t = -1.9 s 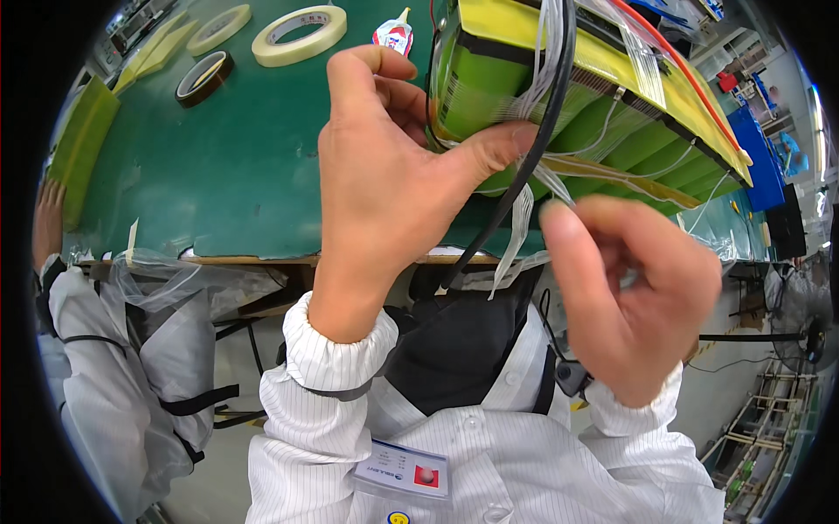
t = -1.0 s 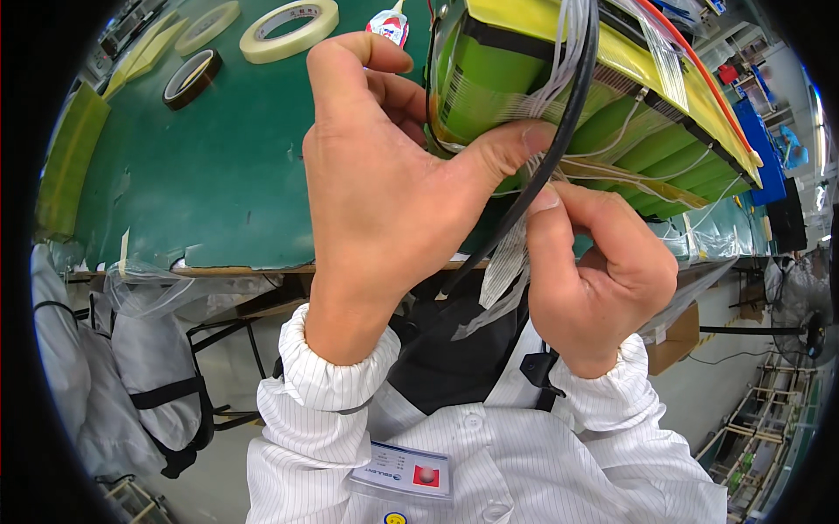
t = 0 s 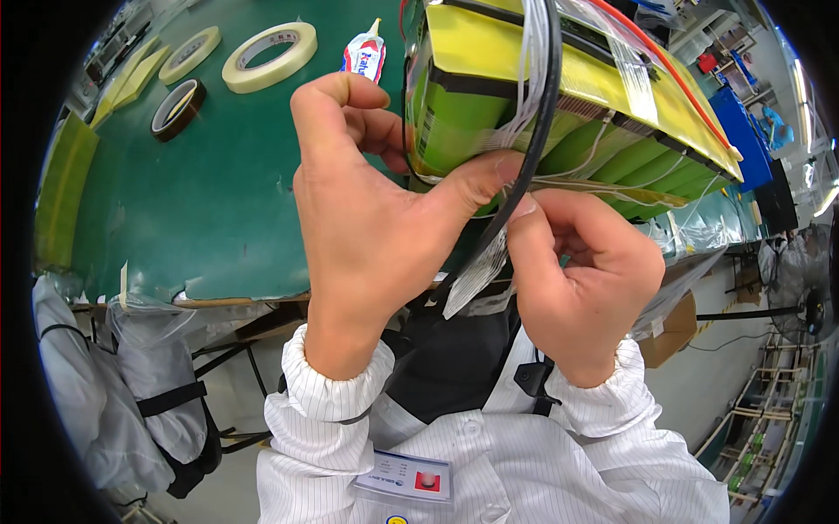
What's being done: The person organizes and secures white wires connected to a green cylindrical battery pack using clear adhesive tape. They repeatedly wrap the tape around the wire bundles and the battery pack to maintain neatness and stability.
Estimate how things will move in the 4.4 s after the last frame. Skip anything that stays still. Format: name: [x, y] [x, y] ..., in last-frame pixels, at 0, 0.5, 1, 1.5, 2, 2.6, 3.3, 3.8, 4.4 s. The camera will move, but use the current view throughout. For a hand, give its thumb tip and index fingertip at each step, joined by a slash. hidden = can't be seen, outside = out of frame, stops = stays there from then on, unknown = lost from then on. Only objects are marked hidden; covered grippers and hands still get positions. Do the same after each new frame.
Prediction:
strip of clear filament tape: [482, 267] [480, 274] [483, 278] [490, 272] [495, 270] [496, 271] [499, 262] [498, 224] [497, 233]
bundle of white wires: [516, 183] [517, 189] [516, 186] [519, 185] [504, 177] [497, 177] [483, 171] [475, 177] [462, 184]
left hand: [481, 157]/[380, 97] [485, 158]/[380, 96] [484, 155]/[380, 100] [489, 159]/[385, 94] [454, 232]/[453, 215] [503, 201]/[490, 197] [493, 205]/[485, 202] [475, 214]/[467, 205] [460, 227]/[457, 209]
right hand: [516, 208]/[525, 209] [519, 216]/[531, 213] [522, 220]/[535, 221] [524, 226]/[538, 224] [517, 234]/[528, 223] [519, 243]/[521, 230] [517, 230]/[519, 234] [517, 236]/[522, 235] [525, 249]/[536, 239]

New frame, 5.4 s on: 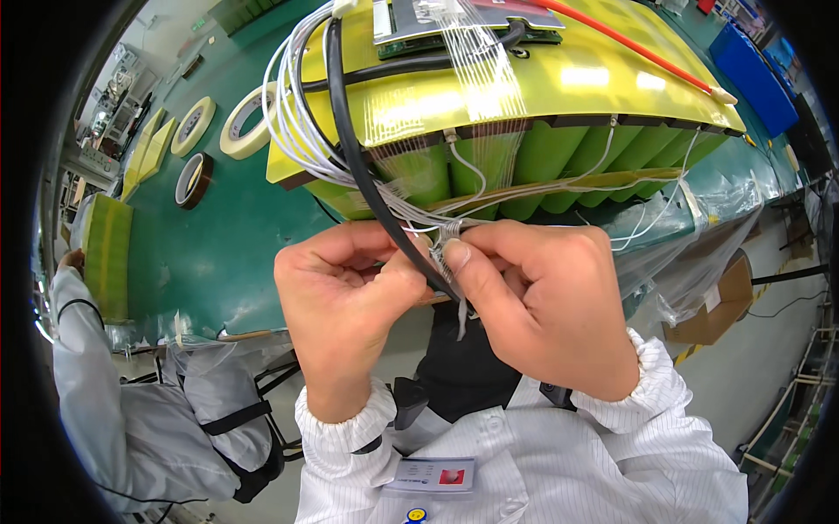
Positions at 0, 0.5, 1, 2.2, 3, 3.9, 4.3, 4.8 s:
strip of clear filament tape: [447, 254] [454, 251] [464, 263] [448, 278] [445, 264] [486, 252] [484, 248] [491, 262]
bundle of white wires: [409, 212] [411, 217] [415, 203] [429, 211] [421, 196] [473, 188] stops
left hand: [419, 252]/[417, 231] [420, 249]/[415, 230] [451, 242]/[442, 234] [428, 247]/[439, 240] [430, 233]/[443, 251] [456, 248]/[451, 241] [453, 249]/[453, 241] [445, 243]/[441, 239]
right hand: [468, 264]/[482, 275] [474, 256]/[481, 255] [474, 246]/[482, 254] [493, 257]/[501, 255] [459, 245]/[460, 235] [500, 235]/[499, 235] [504, 235]/[487, 237] [495, 240]/[502, 235]

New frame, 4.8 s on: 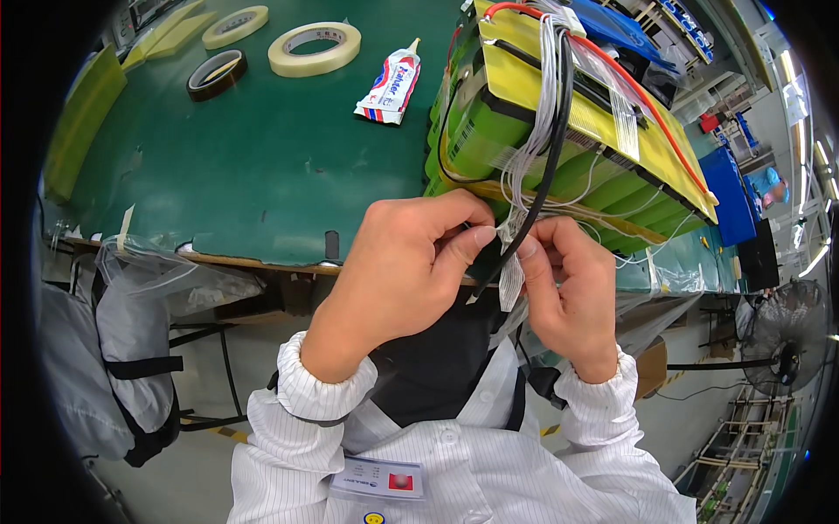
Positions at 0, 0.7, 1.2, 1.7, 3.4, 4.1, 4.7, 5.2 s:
strip of clear filament tape: [511, 262] [518, 279] [505, 248] [496, 260] [502, 267] [518, 271] [502, 277] [499, 295]
bundle of white wires: [516, 191] [509, 191] [484, 185] [490, 194] [476, 191] [485, 194] [489, 201] [476, 196]
left hand: [479, 233]/[472, 228] [506, 223]/[497, 212] [488, 217]/[479, 209] [487, 211]/[473, 211] [483, 215]/[467, 235] [495, 218]/[477, 234] [473, 256]/[470, 253] [487, 238]/[480, 243]
right hand: [519, 245]/[524, 243] [523, 250]/[513, 238] [502, 229]/[487, 229] [503, 238]/[496, 235] [507, 254]/[517, 253] [529, 268]/[531, 262] [512, 280]/[511, 252] [515, 268]/[500, 244]

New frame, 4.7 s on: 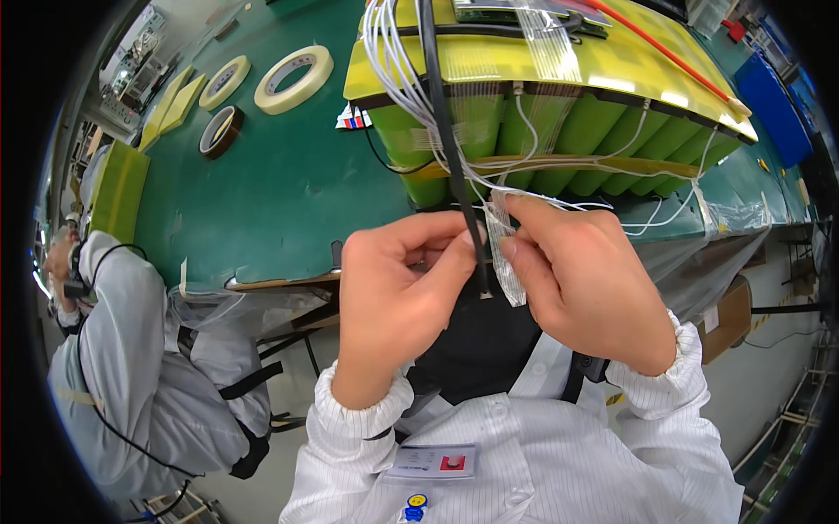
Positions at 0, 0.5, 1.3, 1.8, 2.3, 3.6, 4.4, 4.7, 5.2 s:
strip of clear filament tape: [505, 252] [503, 271] [500, 249] [507, 227] [509, 217] [501, 249] [493, 258] stops
bundle of white wires: [472, 176] [457, 174] [475, 168] [496, 168] [497, 167] [466, 176] [468, 186] [467, 184] [475, 184]
left hand: [467, 236]/[470, 232] [478, 215]/[478, 220] [482, 225]/[474, 215] [479, 225]/[475, 223] [480, 225]/[471, 214] [485, 240]/[486, 250] [475, 221]/[478, 224] [466, 228]/[473, 226] [463, 222]/[474, 227]
right hand: [515, 253]/[509, 224] [512, 240]/[495, 217] [511, 221]/[510, 227] [527, 225]/[532, 230] [529, 220]/[538, 223] [517, 245]/[517, 251] [508, 233]/[529, 256] [513, 232]/[531, 252] [515, 218]/[533, 234]

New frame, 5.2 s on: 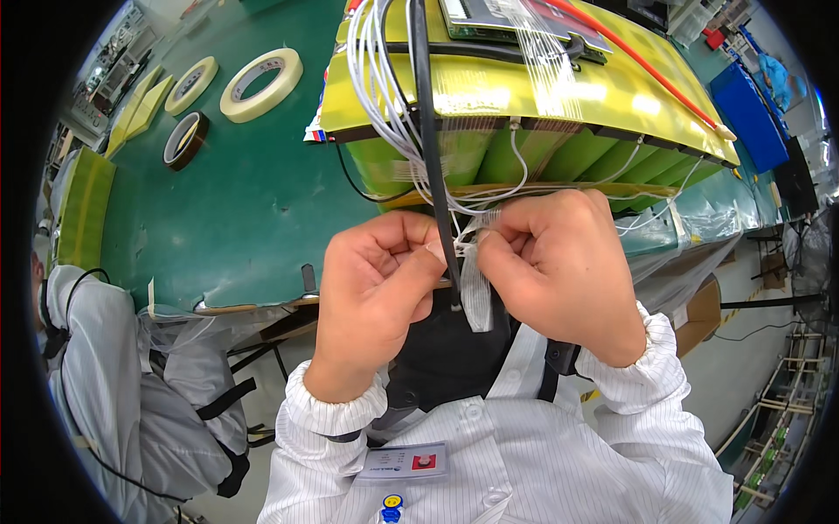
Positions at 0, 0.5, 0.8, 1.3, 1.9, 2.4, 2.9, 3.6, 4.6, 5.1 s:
strip of clear filament tape: [476, 282] [476, 274] [456, 273] [464, 250] [476, 259] [477, 244] [488, 250] [483, 262] [511, 265] [546, 280]
bundle of white wires: [454, 204] [459, 204] [461, 205] [442, 194] [441, 192] [439, 176] [445, 182] [447, 198] [495, 202] [489, 202]
left hand: [442, 245]/[452, 249] [429, 246]/[425, 256] [389, 255]/[398, 260] [324, 237]/[292, 192] [396, 361]/[412, 350] [467, 207]/[444, 200] [473, 201]/[451, 205] [450, 229]/[430, 223] [458, 206]/[469, 190] [458, 206]/[462, 192]
right hand: [494, 240]/[512, 255] [515, 262]/[526, 268] [483, 267]/[495, 270] [497, 243]/[486, 233] [493, 247]/[485, 241] [494, 238]/[492, 234] [504, 251]/[516, 260] [513, 262]/[513, 252] [536, 277]/[540, 264] [567, 316]/[565, 310]

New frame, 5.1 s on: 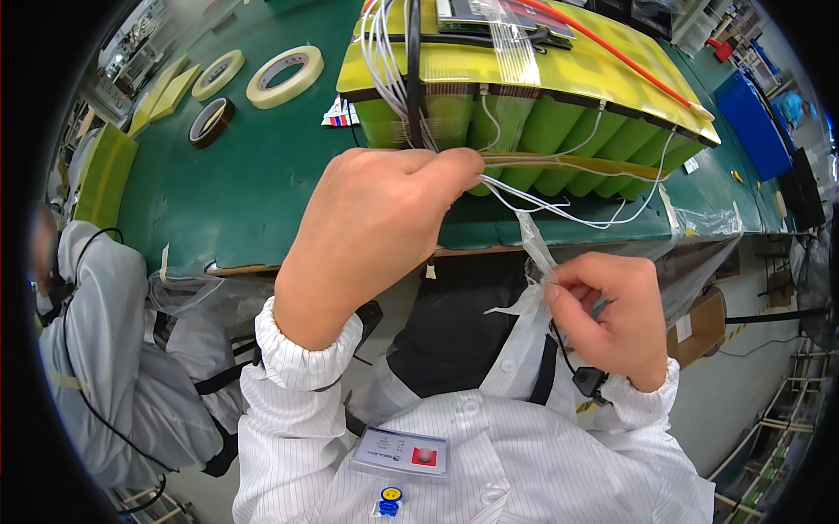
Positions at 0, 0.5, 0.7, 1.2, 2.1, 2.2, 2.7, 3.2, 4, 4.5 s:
strip of clear filament tape: [537, 258] [557, 265] [554, 271] [565, 279] [524, 283] [516, 295] [506, 260] [507, 246] [547, 291] [603, 342]
bundle of white wires: [482, 178] [481, 183] [481, 183] [482, 185] [467, 181] [460, 182] [498, 180] [496, 164] [494, 166] [465, 167]
left hand: [455, 181]/[458, 168] [456, 181]/[462, 171] [458, 182]/[463, 170] [460, 184]/[465, 172] [490, 243]/[494, 223] [504, 237]/[490, 222] [507, 202]/[488, 202] [507, 185]/[480, 191] [500, 188]/[476, 191] [512, 311]/[507, 304]
right hand: [558, 294]/[556, 288] [592, 297]/[589, 294] [592, 307]/[591, 304] [604, 309]/[603, 306] [554, 308]/[544, 287] [540, 307]/[524, 299] [502, 267]/[511, 269] [515, 272]/[521, 286] [555, 318]/[556, 320] [604, 354]/[602, 346]

